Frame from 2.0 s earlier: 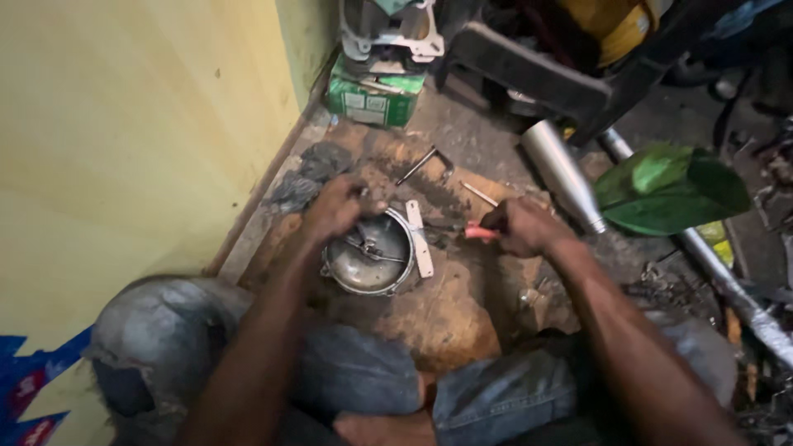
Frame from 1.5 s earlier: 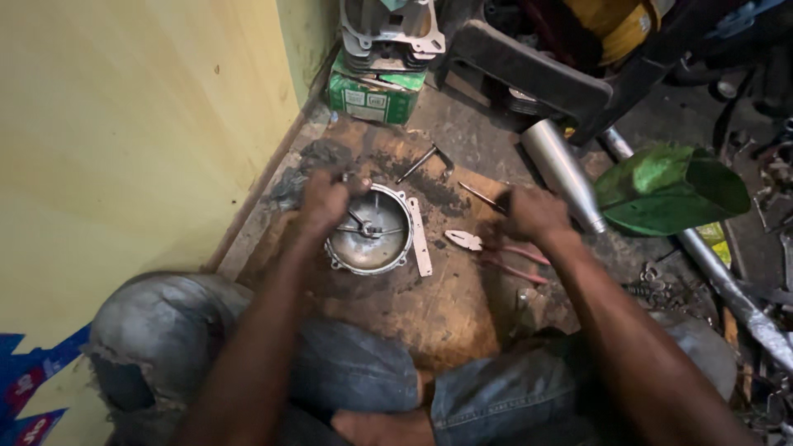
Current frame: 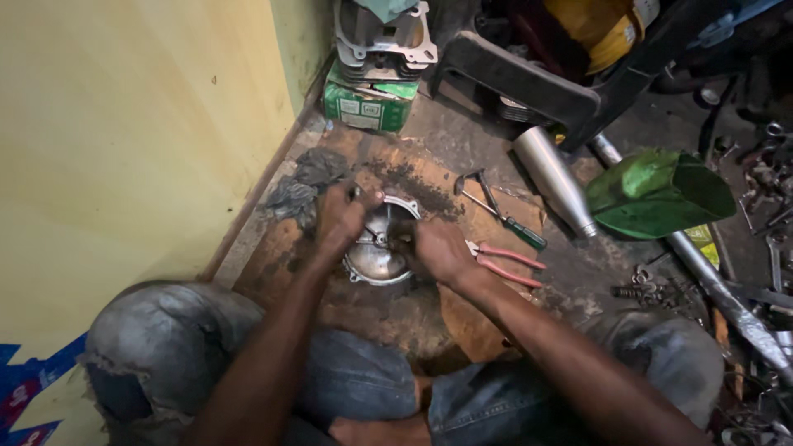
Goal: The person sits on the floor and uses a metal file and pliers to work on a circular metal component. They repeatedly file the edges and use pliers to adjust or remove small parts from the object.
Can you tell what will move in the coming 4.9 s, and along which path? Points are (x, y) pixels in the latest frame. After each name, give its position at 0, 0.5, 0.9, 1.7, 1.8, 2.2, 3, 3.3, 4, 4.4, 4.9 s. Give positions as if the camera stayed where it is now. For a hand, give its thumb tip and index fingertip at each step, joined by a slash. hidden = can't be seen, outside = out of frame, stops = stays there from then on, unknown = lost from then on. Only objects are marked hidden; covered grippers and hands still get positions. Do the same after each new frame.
round metal engine cover: (380, 242) (371, 236) (360, 229) (362, 222) (361, 215) (369, 210) (379, 234) (382, 243) (379, 243) (384, 244) (387, 241)
flat metal file blade: (414, 243) (414, 243) (414, 243) (406, 236) (406, 245) (417, 228) (444, 184) (436, 196) (408, 210) (407, 215) (415, 241)
left hand: (379, 195)/(370, 185) (365, 192)/(349, 193) (350, 186)/(331, 182) (355, 179)/(330, 176) (352, 176)/(332, 166) (373, 231)/(370, 194) (361, 272)/(378, 201) (374, 290)/(378, 203) (370, 287)/(390, 210) stops
right hand: (391, 244)/(392, 231) (443, 216)/(450, 208) (470, 238)/(475, 227) (413, 271)/(431, 243) (415, 261)/(428, 247) (454, 217)/(463, 212) (442, 215)/(436, 206) (427, 220)/(432, 218) (398, 228)/(403, 224) (403, 237)/(404, 226) (406, 270)/(413, 252)

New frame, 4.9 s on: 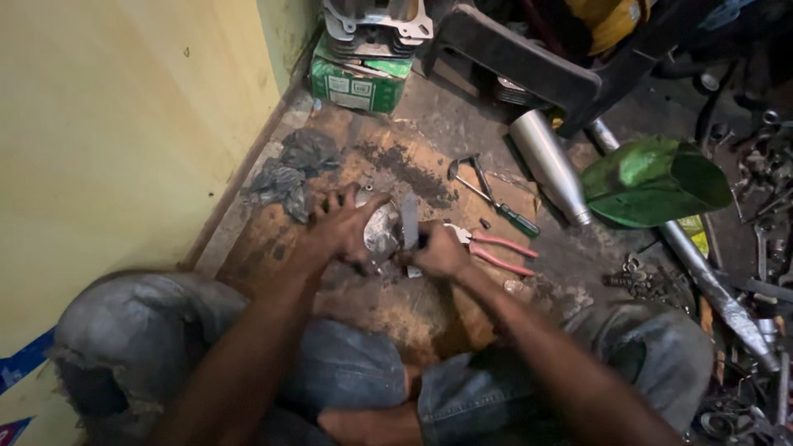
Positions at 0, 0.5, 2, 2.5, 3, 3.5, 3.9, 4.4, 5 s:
round metal engine cover: (382, 230) (364, 209) (379, 210) (377, 206) (381, 206) (367, 194) (356, 189) (365, 193) (363, 199)
flat metal file blade: (410, 232) (451, 224) (432, 195) (443, 164) (435, 151) (443, 167) (424, 183) (431, 175) (399, 189)
left hand: (367, 280)/(387, 194) (371, 250)/(342, 169) (398, 235)/(385, 168) (386, 223)/(375, 170) (387, 208)/(384, 168) (383, 192)/(359, 157) (377, 183)/(355, 150) (374, 177)/(370, 167) (355, 173)/(371, 180)
right hand: (400, 261)/(407, 242) (456, 259)/(460, 236) (405, 211)/(406, 206) (411, 191)/(411, 188) (406, 181)/(411, 180) (415, 182)/(420, 186) (391, 193)/(394, 185) (402, 180)/(404, 181) (377, 200)/(382, 190)

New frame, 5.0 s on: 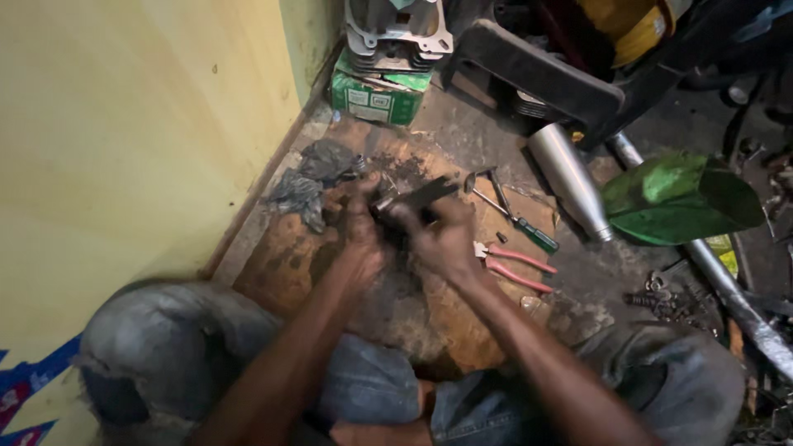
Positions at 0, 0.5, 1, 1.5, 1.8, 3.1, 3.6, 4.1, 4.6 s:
flat metal file blade: (419, 197) (423, 196) (447, 189) (483, 165) (470, 158) (468, 178) stops
left hand: (374, 180)/(390, 186) (375, 181)/(392, 185) (369, 175)/(390, 177) (389, 186)/(390, 182) (405, 198)/(361, 164) (410, 201)/(350, 159) (405, 197)/(348, 159) (402, 196)/(374, 166) (400, 198)/(368, 160)
right hand: (396, 207)/(402, 198) (400, 211)/(412, 202) (419, 191)/(427, 187) (441, 177)/(441, 183) (434, 180)/(437, 184) (438, 187)/(446, 184) (442, 183)/(442, 188) (447, 185)/(448, 191) (443, 185)/(446, 184)

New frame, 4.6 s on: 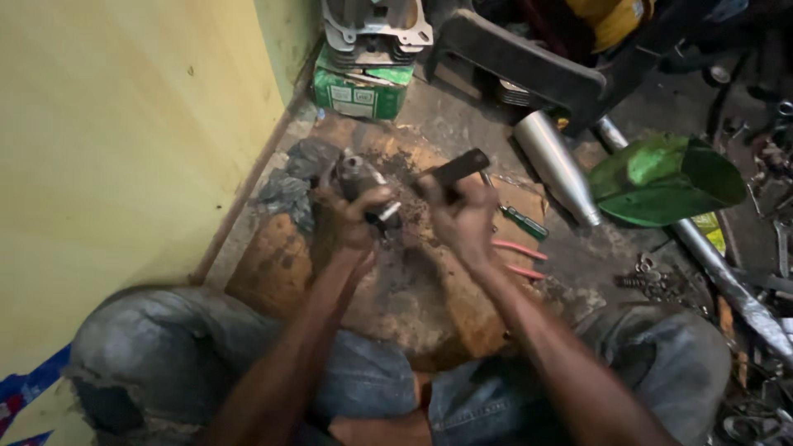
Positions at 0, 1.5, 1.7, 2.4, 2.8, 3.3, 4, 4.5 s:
flat metal file blade: (451, 172) (478, 149) (450, 162) (449, 156) (449, 159) (445, 168) (452, 170) (445, 165)
left hand: (383, 194)/(349, 157) (409, 201)/(335, 152) (404, 198)/(338, 153) (400, 197)/(333, 151) (401, 205)/(343, 162) (395, 202)/(340, 162) (402, 196)/(332, 155) (401, 198)/(335, 155)
right hand: (424, 178)/(428, 177) (445, 163)/(449, 172) (423, 181)/(423, 189) (420, 183)/(425, 185) (428, 178)/(426, 174) (412, 186)/(415, 187) (418, 182)/(420, 194) (418, 187)/(413, 192)

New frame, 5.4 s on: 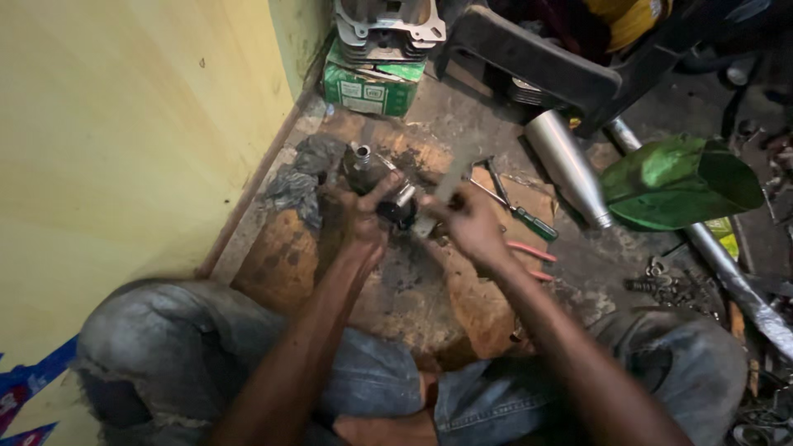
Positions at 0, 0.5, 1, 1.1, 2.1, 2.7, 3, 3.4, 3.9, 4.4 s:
round metal engine cover: (380, 186) (387, 182) (404, 260) (411, 267) (408, 240) (404, 241) (410, 245) (401, 237) (407, 239) (408, 240)
flat metal file blade: (442, 193) (443, 171) (415, 191) (408, 192) (462, 151) (448, 165) (454, 157) (458, 172) (446, 179) (449, 179)
left hand: (397, 180)/(377, 160) (383, 163)/(361, 146) (369, 178)/(416, 196) (376, 179)/(423, 199) (416, 190)/(423, 206) (412, 192)/(421, 193) (424, 202)/(420, 199) (397, 180)/(409, 188) (409, 185)/(425, 190) (412, 190)/(422, 197)
right hand: (426, 201)/(428, 190) (428, 192)/(432, 173) (422, 204)/(417, 201) (420, 210)/(415, 199) (441, 178)/(441, 175) (432, 188)/(433, 183) (436, 189)/(441, 186) (436, 191)/(437, 187) (430, 188)/(427, 183) (435, 191)/(428, 184)

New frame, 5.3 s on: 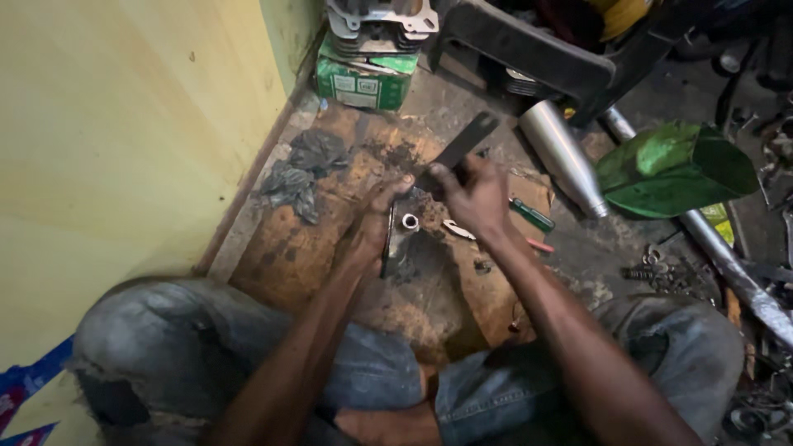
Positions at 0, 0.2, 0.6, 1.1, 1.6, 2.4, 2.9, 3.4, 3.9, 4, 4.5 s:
round metal engine cover: (400, 230) (399, 232) (398, 232) (391, 233) (389, 232) (390, 231) (386, 227) (378, 221) (373, 225) stops
flat metal file blade: (456, 150) (442, 160) (440, 154) (445, 172) (424, 194) (435, 183) (432, 184) (436, 182) (441, 179) (424, 196) (408, 197)
left hand: (406, 180)/(419, 184) (407, 181)/(416, 181) (395, 183)/(410, 189) (376, 179)/(398, 184) (386, 182)/(400, 189) (403, 189)/(389, 172) (404, 186)/(379, 169) (403, 185)/(376, 177) (360, 166)/(369, 172) (359, 165)/(323, 186) (362, 167)/(378, 188)
right hand: (435, 166)/(439, 168) (426, 180)/(428, 177) (421, 175)/(425, 175) (410, 191)/(411, 189) (408, 202)/(397, 193) (413, 210)/(410, 210) (413, 204)/(408, 204) (400, 241)/(376, 234) (411, 192)/(411, 190) (399, 203)/(397, 200) (398, 211)/(388, 211)

